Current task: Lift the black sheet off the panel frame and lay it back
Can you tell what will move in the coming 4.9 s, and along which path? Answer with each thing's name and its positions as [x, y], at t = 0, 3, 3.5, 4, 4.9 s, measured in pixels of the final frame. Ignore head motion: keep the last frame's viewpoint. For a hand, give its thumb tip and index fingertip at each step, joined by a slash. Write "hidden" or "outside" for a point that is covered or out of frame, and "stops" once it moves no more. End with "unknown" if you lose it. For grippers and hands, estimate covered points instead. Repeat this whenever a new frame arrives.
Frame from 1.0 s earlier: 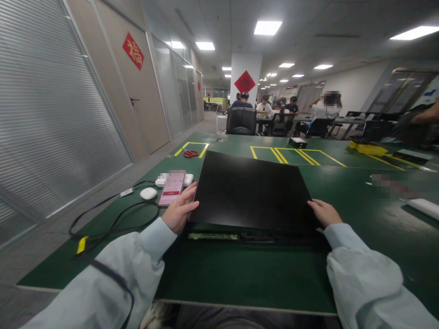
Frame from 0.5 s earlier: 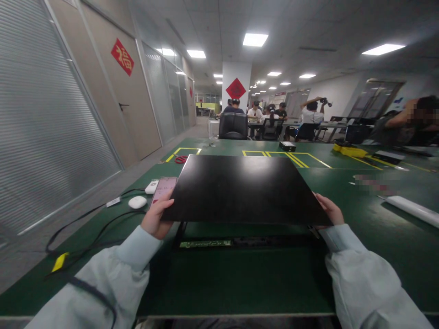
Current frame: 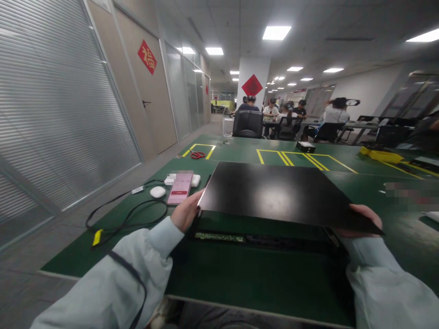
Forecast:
black rectangular sheet: [276, 193] [328, 186] [280, 186] [266, 189] [255, 192]
left hand: [199, 193]/[212, 191] [220, 221]/[220, 214] [198, 187]/[211, 193] [197, 194]/[201, 188] [208, 203]/[206, 193]

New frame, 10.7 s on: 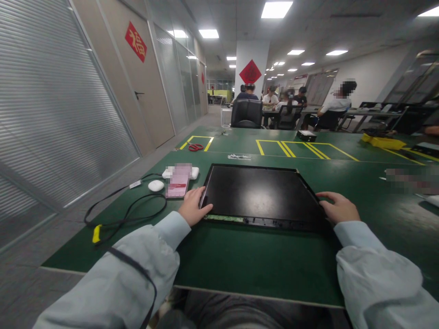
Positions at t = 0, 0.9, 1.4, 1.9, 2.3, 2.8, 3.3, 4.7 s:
black rectangular sheet: [259, 192] [258, 190] [258, 187] [258, 188] [258, 186] [258, 187] [259, 189] [269, 176]
left hand: [210, 205]/[207, 190] [204, 198]/[204, 184] [204, 194]/[202, 180] [205, 192]/[201, 177] [207, 191]/[207, 182] [211, 195]/[212, 188] [212, 200]/[211, 190] [203, 191]/[208, 178]
right hand: [321, 201]/[316, 197] [315, 204]/[312, 201] [316, 204]/[311, 201] [315, 204]/[311, 202] [315, 204]/[311, 202] [316, 205]/[311, 201] [315, 205]/[311, 202] [336, 193]/[331, 191]

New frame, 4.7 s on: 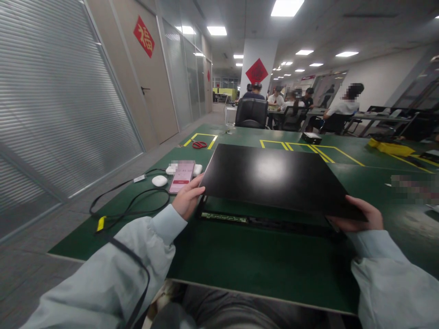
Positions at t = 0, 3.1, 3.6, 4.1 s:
left hand: [207, 188]/[212, 176] [220, 210]/[223, 201] [201, 178]/[211, 179] [203, 187]/[208, 174]

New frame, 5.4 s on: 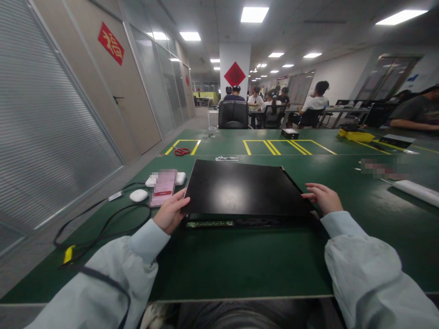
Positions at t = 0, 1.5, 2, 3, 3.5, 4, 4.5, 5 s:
left hand: [194, 199]/[197, 186] [192, 200]/[194, 190] [193, 205]/[195, 190] [196, 203]/[196, 188] [197, 203]/[196, 191] [198, 205]/[196, 193] [197, 203]/[196, 191] [198, 208]/[197, 195]
right hand: [307, 189]/[304, 186] [307, 191]/[304, 190] [305, 193]/[304, 192] [303, 195]/[301, 193] stops

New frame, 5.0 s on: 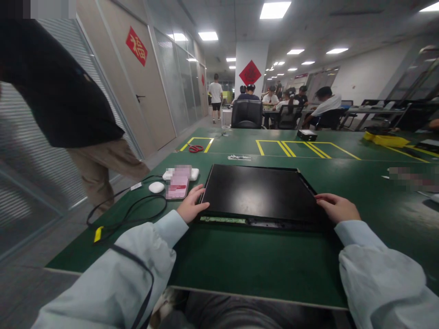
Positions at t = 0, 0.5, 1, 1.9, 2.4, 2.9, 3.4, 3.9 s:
left hand: [210, 204]/[209, 191] [213, 205]/[209, 195] [215, 205]/[210, 196] [215, 206]/[211, 196] [212, 205]/[210, 191] [206, 204]/[208, 189] [206, 198]/[208, 183] [205, 197]/[202, 186]

